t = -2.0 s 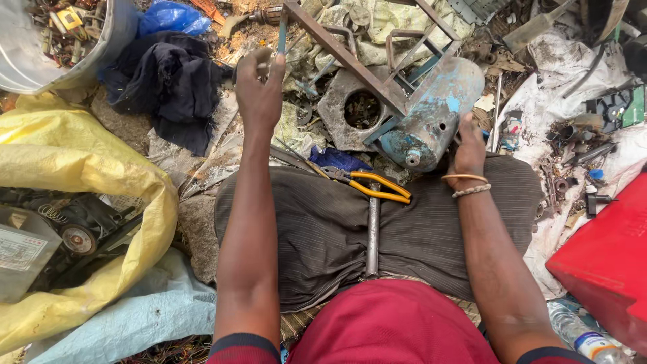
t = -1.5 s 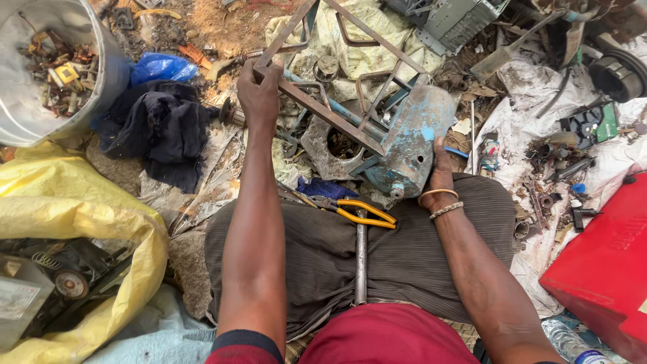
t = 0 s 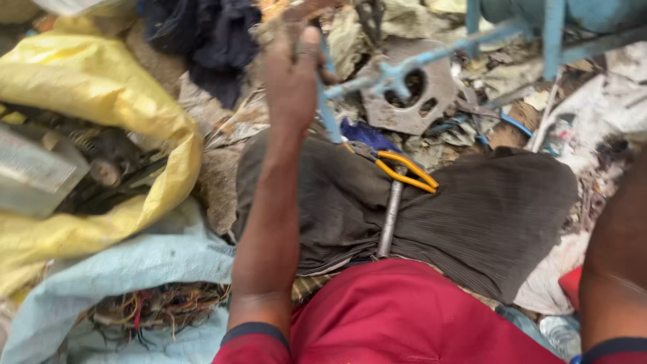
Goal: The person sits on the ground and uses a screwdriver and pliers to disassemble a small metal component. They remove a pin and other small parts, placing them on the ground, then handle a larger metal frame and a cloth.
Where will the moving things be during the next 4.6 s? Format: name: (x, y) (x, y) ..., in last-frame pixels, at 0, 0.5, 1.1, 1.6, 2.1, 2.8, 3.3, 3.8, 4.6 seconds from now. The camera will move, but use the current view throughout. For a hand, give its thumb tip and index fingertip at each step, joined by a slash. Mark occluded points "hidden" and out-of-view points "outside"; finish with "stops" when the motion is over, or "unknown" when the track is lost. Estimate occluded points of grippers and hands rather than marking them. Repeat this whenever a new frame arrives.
blue metal stove frame with tank: (445, 40) outside (481, 30) (342, 64) (319, 36) (330, 18) (329, 21) (314, 63) hidden
left hand: (309, 39)/(314, 55) (348, 43)/(312, 22) (356, 71)/(359, 53) (297, 40)/(289, 7) (270, 55)/(271, 55) (283, 61)/(281, 63) (284, 56)/(280, 55) (318, 86)/(295, 66) (389, 206)/(372, 183)

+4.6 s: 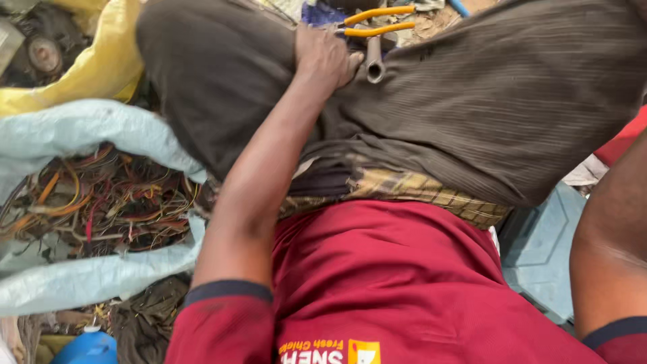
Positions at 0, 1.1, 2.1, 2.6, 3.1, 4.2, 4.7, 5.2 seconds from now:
left hand: (363, 49)/(339, 33) (369, 61)/(345, 52) outside outside outside outside outside outside
right hand: outside (521, 70)/(552, 49) (611, 30)/(624, 16) outside outside outside outside outside

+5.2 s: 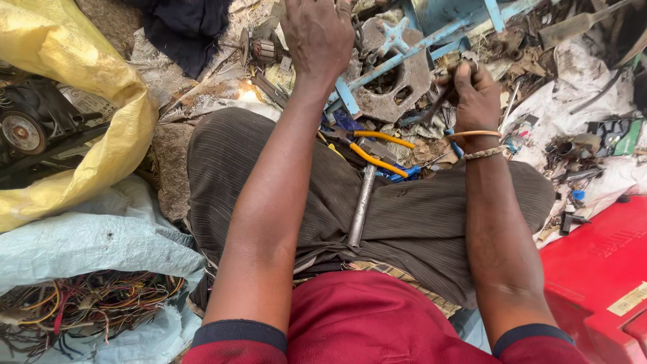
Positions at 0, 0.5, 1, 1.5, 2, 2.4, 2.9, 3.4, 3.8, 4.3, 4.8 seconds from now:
blue metal stove frame with tank: (425, 38) (411, 46) (423, 50) (408, 59) (389, 52) (388, 51) (401, 51) (414, 62) (405, 34) stops
steel open-ended wrench: (445, 93) (437, 74) (447, 85) (390, 88) (384, 68) (378, 68) (375, 125) (513, 121) (512, 165) (357, 130) (303, 122)
dark navy cloth: (187, 28) (187, 28) (187, 28) (187, 28) (187, 28) (187, 28) (187, 28) (187, 28) (187, 28) outside (264, 49)
left hand: (340, 6)/outside (336, 3)/outside outside (330, 3)/outside (325, 10)/(314, 9) (324, 13)/(317, 20) (324, 11)/(318, 17) outside outside (167, 1)/outside (291, 77)/(249, 56)
right hand: (464, 60)/(454, 68) (515, 47)/(490, 45) (473, 92)/(498, 47) (394, 95)/(392, 85) (384, 69)/(386, 68) (384, 74)/(386, 69) (373, 106)/(368, 110) (554, 102)/(535, 92) (521, 160)/(502, 148) (391, 148)/(341, 137) (308, 90)/(294, 118)

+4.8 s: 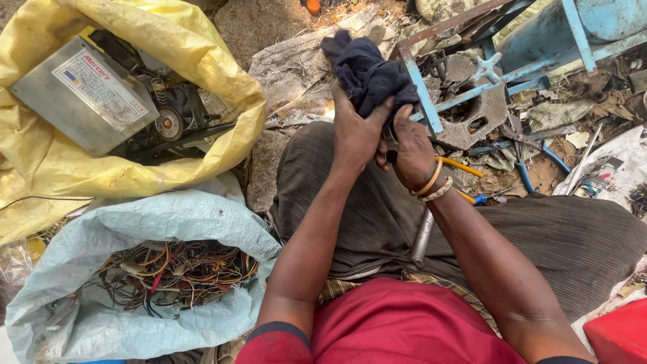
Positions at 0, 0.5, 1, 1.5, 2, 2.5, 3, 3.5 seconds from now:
steel open-ended wrench: (391, 136) (413, 105) (356, 180) (352, 192) (386, 158) (405, 132) (401, 161) hidden
dark navy cloth: (369, 73) (366, 69) (371, 103) (373, 117) (381, 102) (323, 78) stops
left hand: (391, 97)/(353, 78) (367, 81)/(372, 77) (377, 109)/(385, 101) (376, 128)/(373, 107) (358, 99)/(365, 99) (227, 106)/(223, 101) outside outside
right hand: (403, 109)/(382, 133) (422, 108)/(408, 100) (396, 70)/(396, 72) (385, 99)/(402, 102) (378, 165)/(370, 173) (412, 147)/(420, 157) (402, 146)/(400, 143) (394, 155)/(392, 151)

